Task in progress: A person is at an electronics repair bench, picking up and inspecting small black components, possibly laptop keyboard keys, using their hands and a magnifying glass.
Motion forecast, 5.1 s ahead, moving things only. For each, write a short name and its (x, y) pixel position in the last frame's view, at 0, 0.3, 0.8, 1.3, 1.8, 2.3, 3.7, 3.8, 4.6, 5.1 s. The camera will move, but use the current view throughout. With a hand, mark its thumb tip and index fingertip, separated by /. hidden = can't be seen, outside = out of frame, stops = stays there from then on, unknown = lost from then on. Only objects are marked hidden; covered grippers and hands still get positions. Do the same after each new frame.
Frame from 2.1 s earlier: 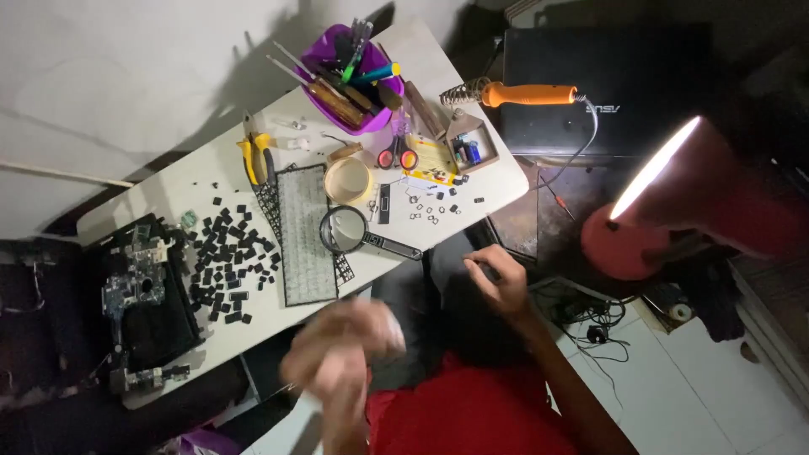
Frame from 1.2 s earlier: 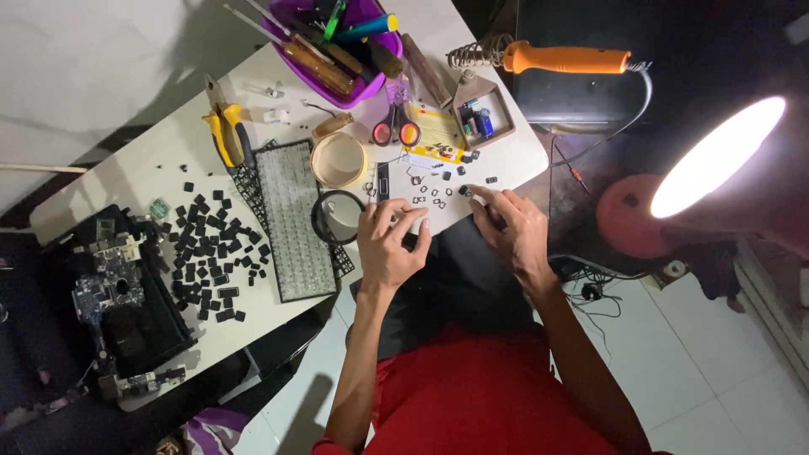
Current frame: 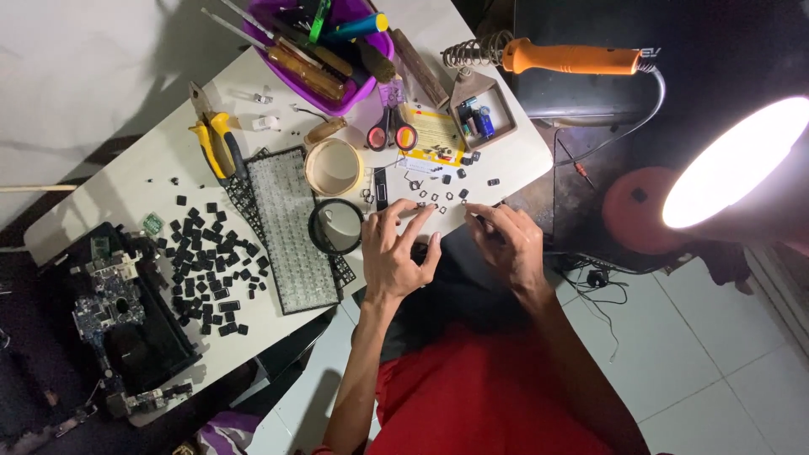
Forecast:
tiny plastic key hinge clip: hidden hidden hidden hidden hidden (434, 209) (476, 229) (477, 230) (474, 227) hidden
left hand: (436, 231)/(432, 207) (428, 224)/(427, 209) (430, 216)/(432, 208) (419, 212)/(422, 204) (422, 211)/(425, 204) (431, 210)/(430, 209) (472, 233)/(480, 234) (473, 233)/(480, 233) (474, 234)/(475, 225) (417, 243)/(418, 241)
right hand: (469, 219)/(467, 210) (471, 223)/(469, 212) (468, 220)/(467, 203) (464, 222)/(462, 206) (470, 226)/(468, 208) (483, 234)/(480, 220) (479, 230)/(478, 227) (478, 230)/(477, 225) (477, 225)/(473, 232) (477, 215)/(479, 214)

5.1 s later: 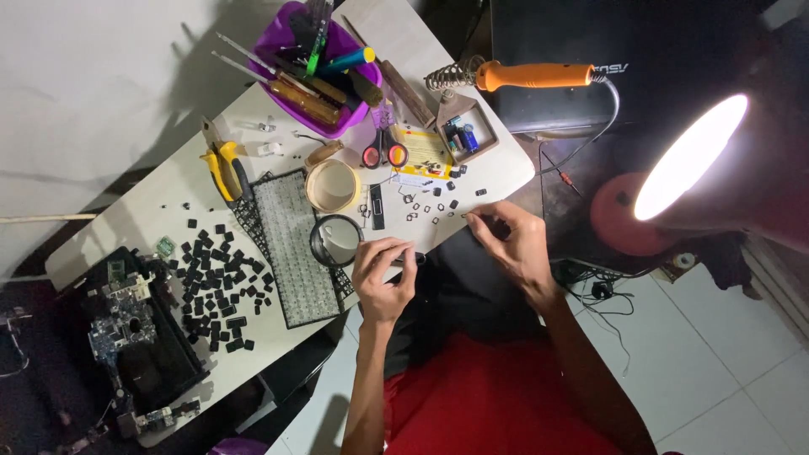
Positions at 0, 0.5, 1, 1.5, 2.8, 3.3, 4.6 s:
small black rectangular keycap: (480, 192) (480, 192) (480, 192) (481, 196) (467, 216) (464, 212) (468, 192)
left hand: (412, 245)/(413, 243) (391, 253)/(400, 255) (395, 255)/(402, 259) (397, 260)/(405, 263) (462, 218)/(470, 209) (458, 214)/(464, 205) (458, 191)/(454, 184)
right hand: (467, 217)/(470, 216) (421, 236)/(435, 242) (487, 204)/(490, 198) (484, 202)/(489, 198) (472, 216)/(471, 205) (462, 220)/(467, 203) (550, 181)/(560, 176)

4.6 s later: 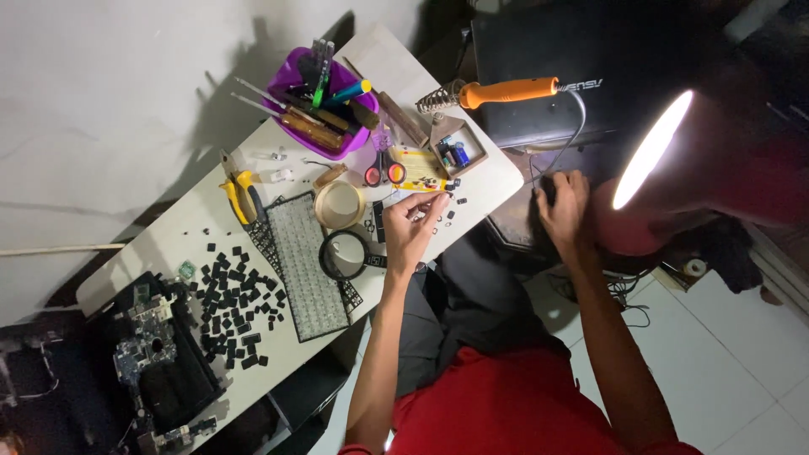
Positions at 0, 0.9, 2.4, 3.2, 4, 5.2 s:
left hand: (451, 199)/(447, 194) (459, 205)/(455, 197) (464, 219)/(463, 216) (441, 198)/(439, 194) (443, 194)/(443, 187) (427, 223)/(426, 217)
right hand: (540, 190)/(550, 185) (466, 211)/(473, 203) (470, 219)/(476, 220) (469, 202)/(467, 193) (496, 213)/(493, 206) (491, 230)/(488, 222)

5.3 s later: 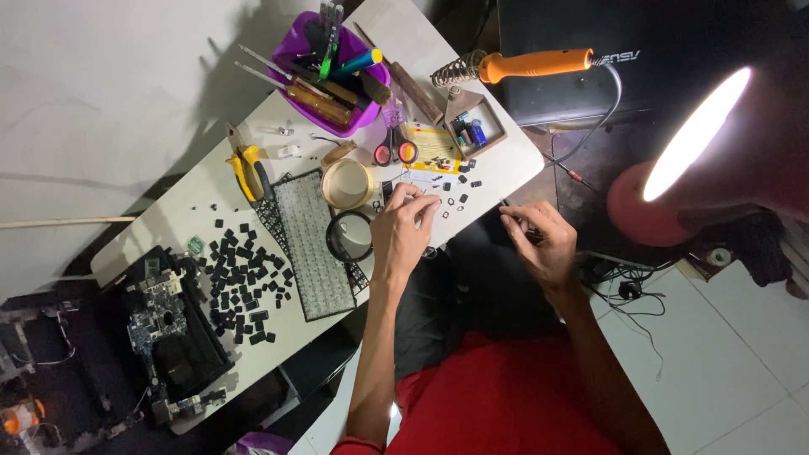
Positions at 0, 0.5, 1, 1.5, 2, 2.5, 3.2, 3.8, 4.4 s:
small black square keycap: (463, 178) (463, 178) (463, 178) (463, 178) (463, 178) (463, 178) (463, 181) (471, 183) (486, 201)
tiny plastic key hinge clip: hidden (438, 200) (462, 220) (467, 220) (470, 221) (472, 223) (488, 224) (487, 216) hidden
left hand: (435, 205)/(436, 201) (437, 208)/(434, 204) (461, 224)/(459, 220) (464, 225)/(464, 216) (464, 223)/(464, 214) (468, 226)/(467, 216) (464, 187)/(461, 179) (468, 191)/(471, 185) (487, 208)/(483, 201)
right hand: (505, 217)/(502, 208) (503, 218)/(500, 209) (477, 224)/(474, 213) (469, 226)/(467, 216) (475, 221)/(470, 221) (477, 222)/(470, 222) (496, 218)/(497, 216) (495, 215)/(496, 203) (488, 213)/(492, 198)

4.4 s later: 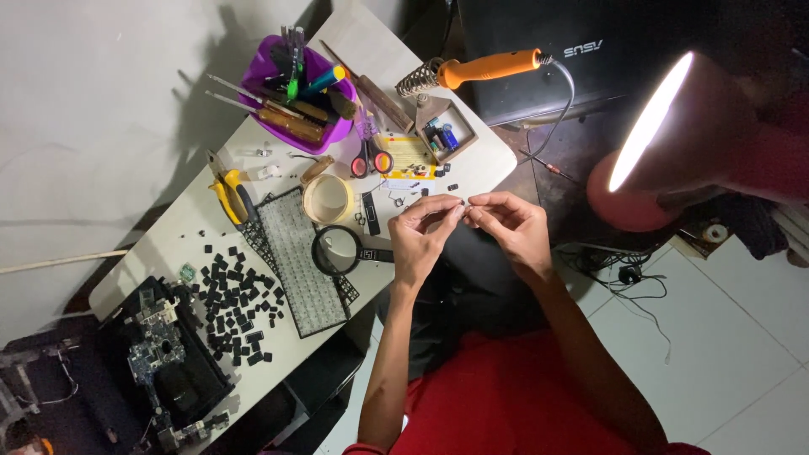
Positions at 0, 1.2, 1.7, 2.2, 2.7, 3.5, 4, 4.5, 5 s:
small black square keycap: (464, 202) (465, 207) (465, 203) (482, 192) (496, 182) (484, 187) (475, 190) (500, 170) (509, 157)
left hand: (465, 210)/(461, 202) (464, 214)/(460, 207) (464, 209)/(464, 202) (480, 199)/(482, 190) (497, 189)/(496, 181) (482, 195)/(479, 185) (474, 197)/(469, 188) (499, 178)/(496, 168) (507, 165)/(503, 156)
right hand: (469, 214)/(471, 199) (470, 214)/(472, 202) (470, 209)/(471, 197) (486, 196)/(486, 186) (499, 187)/(498, 178) (488, 191)/(485, 183) (482, 194)/(481, 186) (505, 179)/(505, 169) (517, 162)/(516, 150)

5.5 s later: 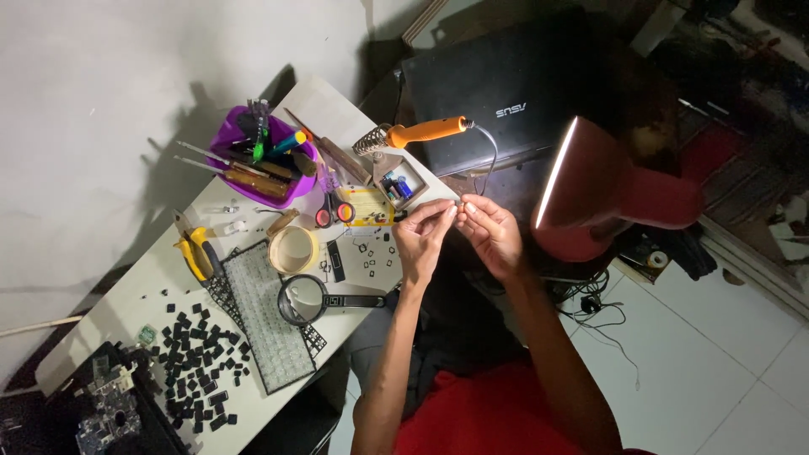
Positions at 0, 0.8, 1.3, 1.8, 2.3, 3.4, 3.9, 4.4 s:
right hand: (467, 207)/(462, 196) (458, 211)/(456, 199) (455, 210)/(455, 199) (457, 211)/(454, 199) (456, 211)/(450, 201) (450, 212)/(459, 197) stops

